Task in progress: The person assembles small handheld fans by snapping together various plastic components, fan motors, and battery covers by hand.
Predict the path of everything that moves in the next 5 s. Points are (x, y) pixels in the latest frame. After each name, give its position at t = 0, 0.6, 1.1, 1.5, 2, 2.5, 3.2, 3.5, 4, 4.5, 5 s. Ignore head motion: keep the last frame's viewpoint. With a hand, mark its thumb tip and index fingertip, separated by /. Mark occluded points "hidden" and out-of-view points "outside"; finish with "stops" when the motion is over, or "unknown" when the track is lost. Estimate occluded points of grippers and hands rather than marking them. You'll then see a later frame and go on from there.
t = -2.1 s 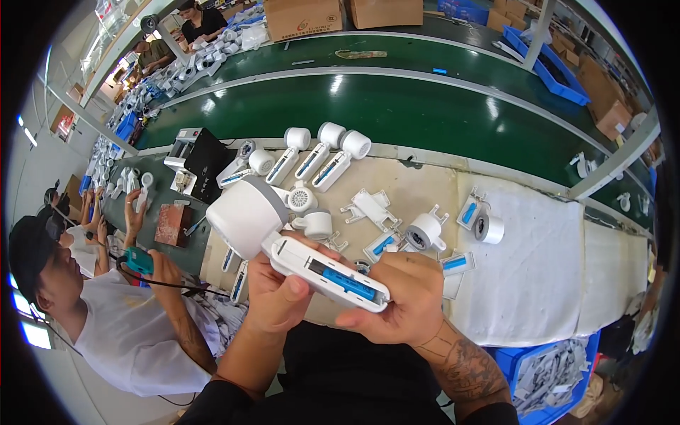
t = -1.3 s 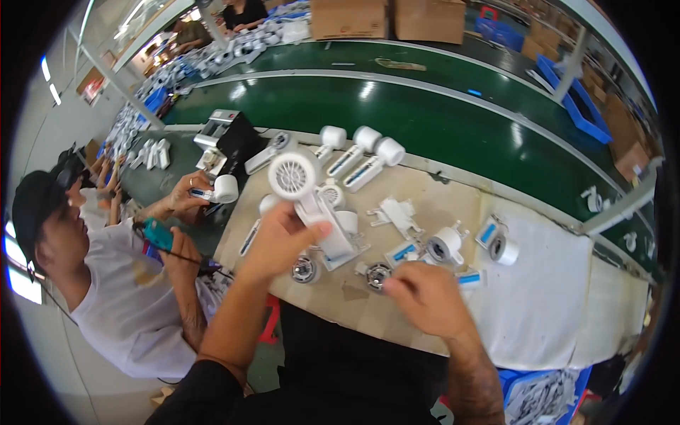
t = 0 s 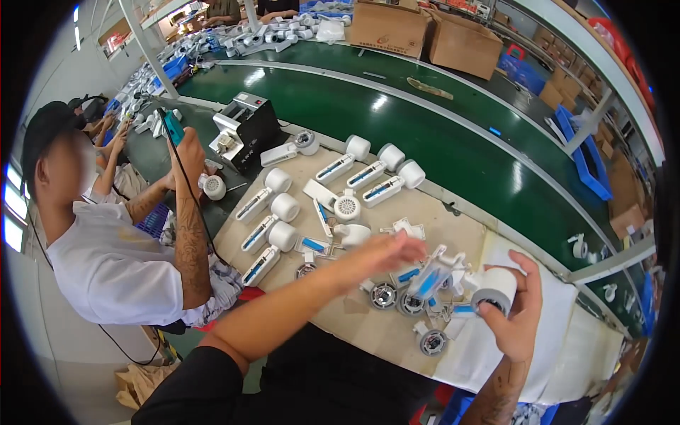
white handheld fan: (473, 285) (442, 291) (447, 274) (448, 286) (402, 272) (338, 254) (362, 242) (364, 228) (380, 244) (376, 240) (340, 232)
white plastic handle cover: (408, 231) (408, 231) (408, 231) (408, 231) (408, 231) (407, 232) (436, 238) (421, 257) (392, 270) (379, 280) (351, 272)
left hand: (399, 232)/(422, 246) (412, 257)/(424, 269) (430, 287)/(437, 282) (434, 306)/(442, 298) (410, 282)/(419, 282) (353, 279)/(358, 263) (372, 256)/(378, 252) (346, 233)/(375, 240) (389, 265)/(399, 252) (363, 272)/(380, 245) (324, 260)/(347, 235)
right hand: (482, 306)/(511, 253) (445, 312)/(468, 267) (461, 286)/(480, 226) (466, 291)/(465, 244) (463, 247)/(454, 225) (409, 242)/(420, 226) (441, 244)/(446, 236) (418, 290)/(424, 280) (388, 311)/(392, 283) (402, 298)/(397, 301) (376, 290)/(380, 297)

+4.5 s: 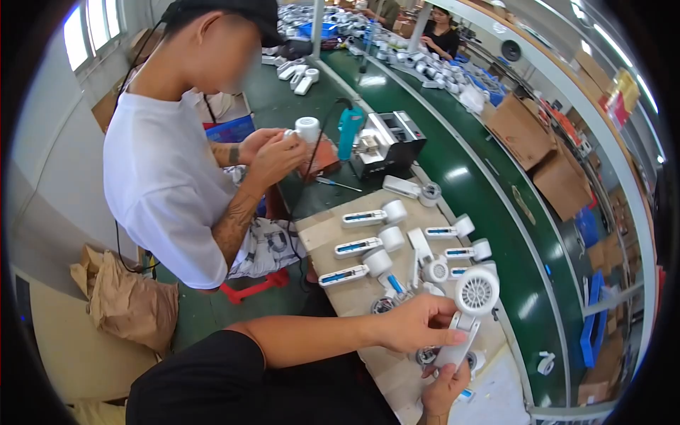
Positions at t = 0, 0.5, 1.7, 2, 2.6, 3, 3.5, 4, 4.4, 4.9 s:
white handheld fan: (467, 316) (448, 296) (357, 205) stops
white handheld fan: (545, 363) (545, 363) (545, 363) (545, 363) (536, 362) (475, 358) (486, 349) (485, 353) (456, 365) (410, 305)
white plastic handle cover: (456, 344) (442, 330) hidden hidden hidden hidden hidden hidden hidden hidden
left hand: (460, 336)/(472, 321) (442, 315)/(456, 303) (266, 252)/(254, 231) (247, 328)/(243, 324) (388, 349)/(374, 345) (470, 322)/(468, 355) (464, 351)/(467, 351) (466, 358)/(468, 358) (442, 390)/(444, 383) (412, 317)/(417, 307)
right hand: (455, 363)/(439, 362) (444, 350)/(432, 355) (491, 401)/(487, 405) (524, 350)/(540, 343) (541, 361)/(550, 349) (495, 369)/(499, 347) (497, 361)/(519, 328) (500, 364)/(516, 331) (474, 372)/(471, 345) (475, 328)/(476, 321)

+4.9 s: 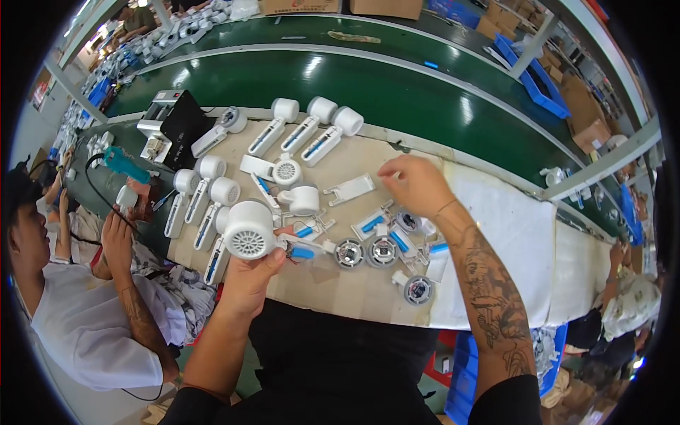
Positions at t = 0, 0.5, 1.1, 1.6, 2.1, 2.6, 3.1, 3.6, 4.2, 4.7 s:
white handheld fan: (268, 236) (261, 219) (298, 228) (347, 228) (463, 239) (367, 126) (355, 133) (376, 146) stops
white plastic handle cover: (351, 190) (350, 177) (336, 242) (390, 258) (426, 251) hidden hidden hidden hidden hidden
handful of white plastic covers: hidden hidden hidden hidden hidden hidden (533, 371) (543, 378) (443, 200) (457, 206)
left hand: (279, 245)/(286, 228) (269, 226)/(278, 209) (316, 245)/(311, 218) (376, 258)/(379, 218) (415, 229)/(409, 199) (331, 120)/(336, 103) (317, 129)/(314, 112) (318, 124)/(311, 107) (433, 214)/(430, 196) (289, 186)/(282, 203)
right hand: (388, 182)/(383, 174) (362, 181)/(357, 169) (348, 238)/(359, 229) (402, 275)/(405, 267) (450, 287)/(448, 295) (509, 374)/(537, 374) (518, 379)/(530, 372) (534, 371)/(535, 372) (447, 200)/(446, 181) (534, 363)/(546, 361)

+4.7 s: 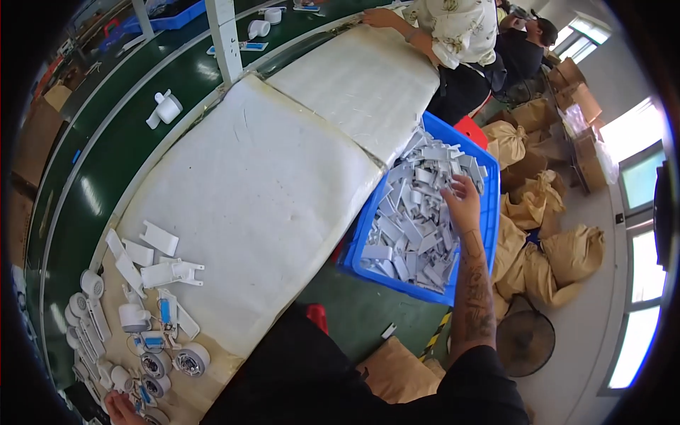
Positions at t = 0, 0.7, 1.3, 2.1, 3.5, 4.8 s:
handful of white plastic covers: (464, 173) (457, 149) (449, 129) (121, 350) stops
left hand: (111, 394)/(123, 401) outside (155, 414)/(156, 415) outside outside (179, 406)/(156, 404)
right hand: (436, 192)/(447, 172) (419, 159)/(414, 139) (443, 137)/(461, 120) (150, 309)/(101, 285) (330, 190)/(330, 172) (441, 138)/(449, 134)

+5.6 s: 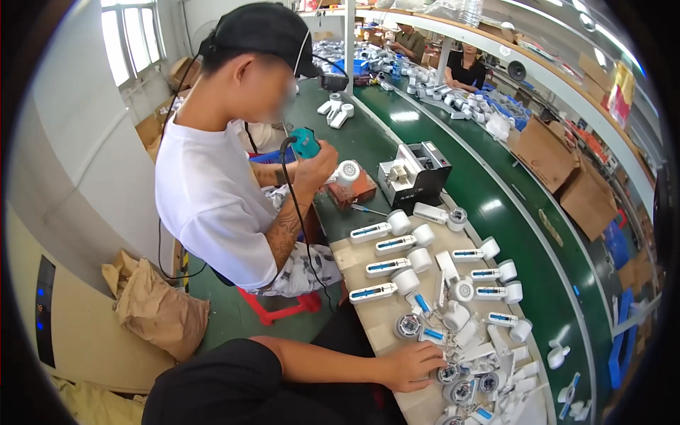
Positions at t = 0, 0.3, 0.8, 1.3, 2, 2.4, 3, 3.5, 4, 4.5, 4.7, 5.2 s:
white handheld fan: (558, 354) (558, 354) (558, 354) (558, 354) (558, 354) (558, 354) (552, 323) (514, 380) (528, 372) (523, 355) (516, 353) (512, 345)
left hand: (431, 379)/(445, 362) (432, 377)/(445, 356) (428, 371)/(440, 349) (429, 374)/(439, 351) (423, 367)/(430, 356) (411, 381)/(405, 377) (425, 381)/(420, 375) (481, 329)/(489, 347) (483, 366)/(486, 363) (477, 371)/(483, 368) (476, 368)/(484, 363) (474, 366)/(475, 365)

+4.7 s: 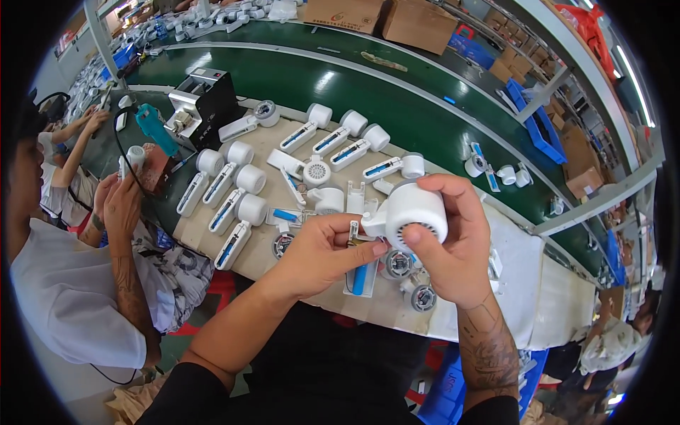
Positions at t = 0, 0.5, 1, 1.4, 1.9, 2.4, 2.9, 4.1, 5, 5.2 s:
white handheld fan: (394, 231) (401, 227) (378, 266) (322, 246) (357, 283) (328, 228) (332, 220) (318, 193) (324, 227) (330, 235)
white plastic handle cover: hidden hidden hidden hidden (442, 198) (435, 227) (352, 252) (361, 250) (354, 240) (346, 252)
left hand: (382, 250)/(390, 236) (379, 248)/(382, 245) (383, 294)/(387, 280) (325, 255)/(346, 246) (338, 301)/(344, 302) (305, 232)/(317, 230) (299, 229)/(327, 223) (294, 185)/(321, 191) (332, 237)/(330, 210) (329, 247)/(331, 225)
right hand: (409, 235)/(426, 183) (411, 218)/(423, 176) (385, 249)/(375, 224) (468, 201)/(466, 189) (444, 211)/(444, 198) (451, 224)/(435, 215) (360, 264)/(370, 240) (375, 256)/(375, 238) (355, 249)/(365, 245) (352, 264)/(358, 269)

